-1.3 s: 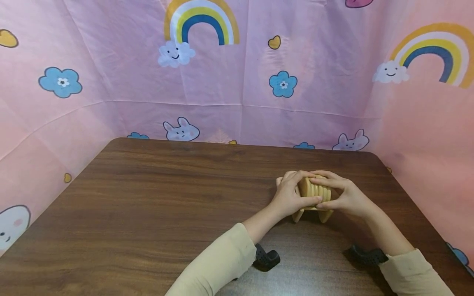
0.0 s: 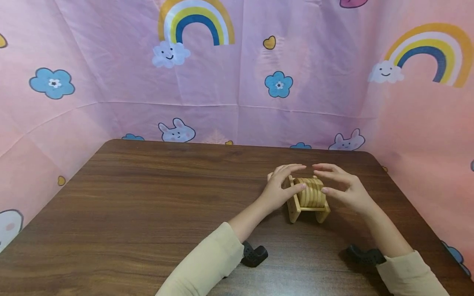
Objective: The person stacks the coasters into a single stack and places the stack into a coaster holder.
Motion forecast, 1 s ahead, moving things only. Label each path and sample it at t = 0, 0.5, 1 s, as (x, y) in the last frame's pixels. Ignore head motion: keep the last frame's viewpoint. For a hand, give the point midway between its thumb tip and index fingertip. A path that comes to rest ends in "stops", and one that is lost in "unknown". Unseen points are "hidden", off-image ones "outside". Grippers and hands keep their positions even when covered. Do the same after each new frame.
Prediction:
left hand: (297, 175) (280, 170) (251, 171)
right hand: (311, 182) (324, 173) (330, 173)

